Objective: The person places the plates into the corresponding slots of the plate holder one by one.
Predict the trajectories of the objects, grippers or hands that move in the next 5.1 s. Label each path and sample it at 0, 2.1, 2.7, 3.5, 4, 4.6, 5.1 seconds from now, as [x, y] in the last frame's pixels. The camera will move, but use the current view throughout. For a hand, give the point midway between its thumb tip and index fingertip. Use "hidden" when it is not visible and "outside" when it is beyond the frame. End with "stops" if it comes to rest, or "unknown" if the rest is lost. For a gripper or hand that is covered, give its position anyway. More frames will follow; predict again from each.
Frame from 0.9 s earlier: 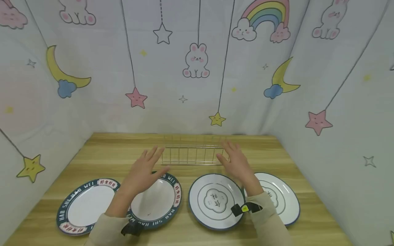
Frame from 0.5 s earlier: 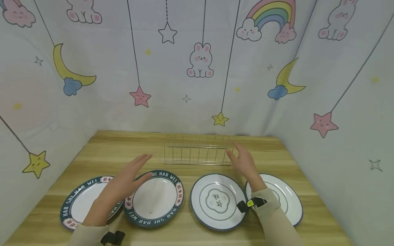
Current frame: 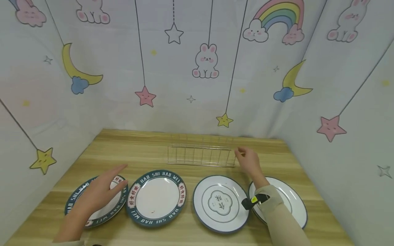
small plate with teal lettered rim: [97, 202] [98, 200] [99, 196] [98, 176] [115, 164] [132, 149] [145, 142]
left hand: [127, 171] [82, 196] [77, 194] [72, 175] [93, 161] [110, 148] [126, 141]

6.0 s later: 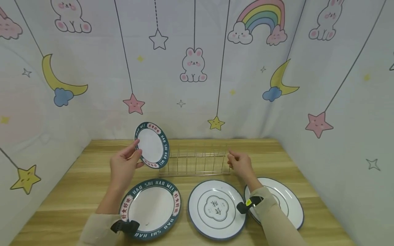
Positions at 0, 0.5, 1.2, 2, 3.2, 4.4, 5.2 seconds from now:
small plate with teal lettered rim: [151, 146] [156, 143] [164, 151] [164, 150] stops
left hand: [138, 144] [146, 142] [156, 147] [156, 151] [136, 166] [134, 188] [133, 195]

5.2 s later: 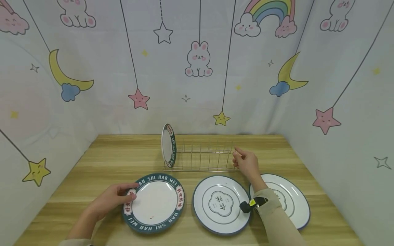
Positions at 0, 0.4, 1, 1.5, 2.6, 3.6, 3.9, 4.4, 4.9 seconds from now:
large plate with teal lettered rim: [154, 202] [153, 202] [153, 203] [152, 197] [153, 173] [158, 151] [158, 145] [159, 142] [161, 138]
left hand: [137, 190] [134, 189] [132, 186] [130, 182] [127, 166] [132, 147] [134, 144] [138, 140] [141, 138]

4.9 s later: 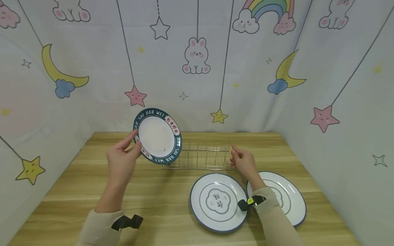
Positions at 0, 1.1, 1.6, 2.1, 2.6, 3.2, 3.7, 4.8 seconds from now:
large plate with teal lettered rim: [157, 136] [162, 134] [163, 133] [162, 133] [161, 134] [167, 139] [172, 145] [175, 141]
left hand: [137, 135] [145, 130] [145, 127] [143, 123] [143, 118] [156, 122] [164, 129] [167, 137]

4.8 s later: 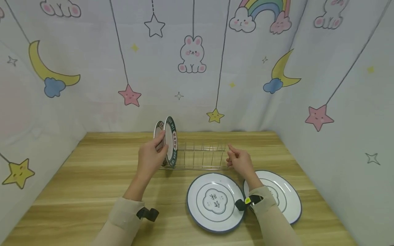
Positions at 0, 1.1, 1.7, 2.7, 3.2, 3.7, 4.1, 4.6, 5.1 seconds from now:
white plate with thin blue rim: [215, 202] [215, 202] [215, 202] [215, 202] [215, 202] [214, 202] [213, 203] [211, 201] [208, 199]
left hand: [163, 137] [166, 151] [175, 160] [188, 182] [192, 187] [193, 189] [190, 190] [188, 188] [184, 185]

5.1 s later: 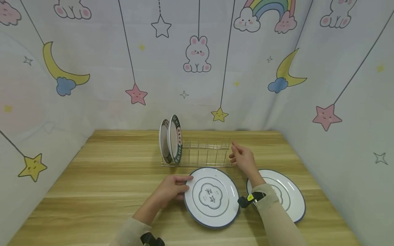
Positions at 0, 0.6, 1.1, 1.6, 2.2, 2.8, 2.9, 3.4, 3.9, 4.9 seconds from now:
white plate with thin blue rim: [211, 197] [205, 184] [200, 165] [196, 151] [185, 136] [178, 130] [177, 130] [175, 128] [174, 127] [177, 125]
left hand: [188, 182] [181, 172] [174, 158] [169, 149] [161, 140] [158, 135] [158, 135] [158, 135] [160, 133] [162, 126]

